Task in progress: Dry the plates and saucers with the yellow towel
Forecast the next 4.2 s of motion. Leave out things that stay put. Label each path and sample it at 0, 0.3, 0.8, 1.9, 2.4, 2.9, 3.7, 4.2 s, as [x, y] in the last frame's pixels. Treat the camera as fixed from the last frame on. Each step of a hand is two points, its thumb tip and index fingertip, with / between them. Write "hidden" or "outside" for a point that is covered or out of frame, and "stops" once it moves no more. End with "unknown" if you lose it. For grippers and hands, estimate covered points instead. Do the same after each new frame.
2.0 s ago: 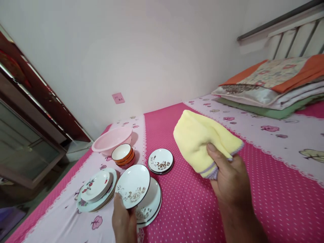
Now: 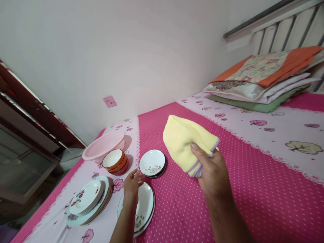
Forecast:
yellow towel with purple trim: [188, 143] [189, 143] [185, 145] [180, 146] [175, 148] [168, 155] [127, 167] [133, 184]
white floral plate with dark rim: [140, 206] [140, 206] [135, 208] [129, 212] [120, 171] [131, 178] [129, 182] [124, 178]
left hand: [140, 169]/[139, 170] [126, 197]/[126, 196] [126, 211]/[118, 220] [116, 207]/[110, 208] [115, 176]/[112, 168] [119, 181]/[118, 174] [113, 183]/[121, 172] [113, 182]/[127, 171]
right hand: [192, 143]/[195, 132] [193, 142]/[195, 132] [187, 145]/[191, 133] [183, 145]/[185, 134] [185, 142]/[185, 137] [176, 147]/[177, 144] [137, 174]/[130, 165] [128, 226]/[131, 185]

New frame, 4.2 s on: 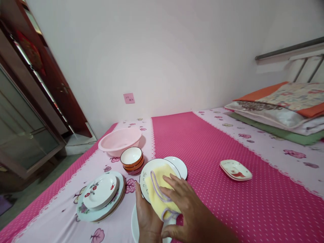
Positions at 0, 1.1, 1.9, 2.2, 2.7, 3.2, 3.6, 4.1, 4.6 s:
yellow towel with purple trim: [163, 189] [155, 188] [175, 170] [180, 175] [164, 201] [165, 173] [183, 172] [166, 200] [159, 181]
white floral plate with dark rim: [156, 180] [156, 182] [171, 189] [164, 185] [160, 181] [184, 189] [170, 185] [161, 182] [185, 186]
left hand: [139, 181]/[156, 172] [137, 182]/[149, 173] [154, 180]/[163, 172] [145, 181]/[155, 172] [141, 182]/[156, 175] [163, 182]/[169, 174] [151, 180]/[160, 172] [141, 182]/[155, 174] [162, 182]/[167, 172]
right hand: [160, 239]/[160, 190] [165, 205]/[150, 191] [182, 189]/[170, 171] [186, 189]/[172, 178] [167, 216]/[160, 213] [174, 190]/[162, 174] [190, 185]/[177, 175] [176, 214]/[163, 208] [166, 198]/[154, 182]

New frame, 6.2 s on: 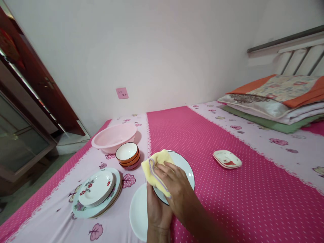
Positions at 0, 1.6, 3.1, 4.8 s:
right hand: [164, 185]/[152, 168] [162, 189]/[151, 174] [168, 192]/[153, 172] [165, 191]/[153, 173]

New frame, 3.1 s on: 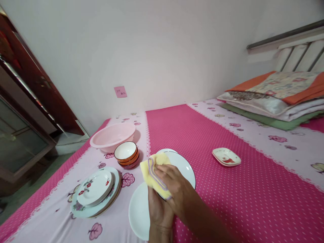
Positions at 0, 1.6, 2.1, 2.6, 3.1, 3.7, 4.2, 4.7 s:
yellow towel with purple trim: [154, 172] [153, 172] [171, 170] [157, 197] [144, 181] [170, 172] [157, 194] [150, 173]
white floral plate with dark rim: [175, 175] [177, 175] [159, 176] [157, 174] [159, 175] [161, 176] [159, 172] hidden
left hand: [154, 176]/[159, 165] [154, 175]/[160, 163] [140, 176]/[150, 165] [139, 178]/[152, 170] unknown
right hand: [166, 191]/[151, 171] [163, 190]/[151, 172] [182, 184]/[167, 173] [177, 217]/[154, 203] [154, 196]/[141, 182] [183, 185]/[167, 174] [175, 212]/[155, 199] [160, 192]/[147, 175]

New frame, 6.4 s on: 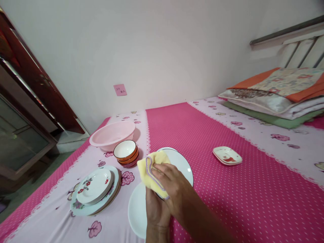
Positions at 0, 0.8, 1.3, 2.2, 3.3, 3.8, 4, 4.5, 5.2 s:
yellow towel with purple trim: [152, 170] [167, 174] [150, 183] [147, 181] [188, 167] [184, 159] [185, 154] [162, 168] [173, 154]
white floral plate with dark rim: [173, 173] [160, 175] [166, 170] [150, 173] [161, 175] [161, 175] [160, 174] [159, 174] [162, 174]
left hand: [152, 174]/[157, 162] [142, 174]/[153, 164] [146, 174]/[153, 165] [131, 175]/[144, 166] [148, 180]/[145, 172] [153, 185]/[152, 164] [150, 183]/[150, 165] [157, 182]/[152, 164] [159, 181]/[156, 163]
right hand: [161, 186]/[149, 171] [178, 192]/[163, 180] [163, 196]/[152, 178] [155, 192]/[143, 184] [180, 165]/[173, 156] [179, 159]/[177, 154] [182, 155]/[183, 150] [174, 182]/[160, 167] [173, 167]/[171, 150]

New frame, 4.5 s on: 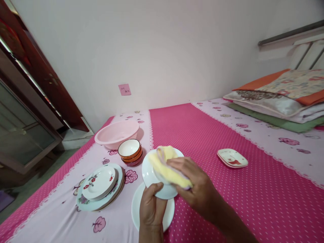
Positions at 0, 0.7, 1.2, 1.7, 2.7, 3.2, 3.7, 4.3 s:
yellow towel with purple trim: [167, 167] [178, 154] [163, 176] [153, 181] [175, 162] [158, 191] [159, 172] [178, 158]
white floral plate with dark rim: [163, 173] [167, 174] [153, 174] [166, 171] [157, 172] [154, 175] [159, 175] [167, 174]
left hand: [161, 181]/[156, 163] [163, 180]/[160, 162] [131, 177]/[142, 167] [151, 183]/[154, 171] [135, 176]/[144, 164] [136, 177]/[152, 172] unknown
right hand: [179, 181]/[166, 166] [177, 166]/[176, 149] [174, 198]/[160, 179] [172, 212]/[149, 185] [184, 179]/[171, 161] [170, 210]/[153, 196] [174, 196]/[155, 172] [183, 174]/[174, 156]

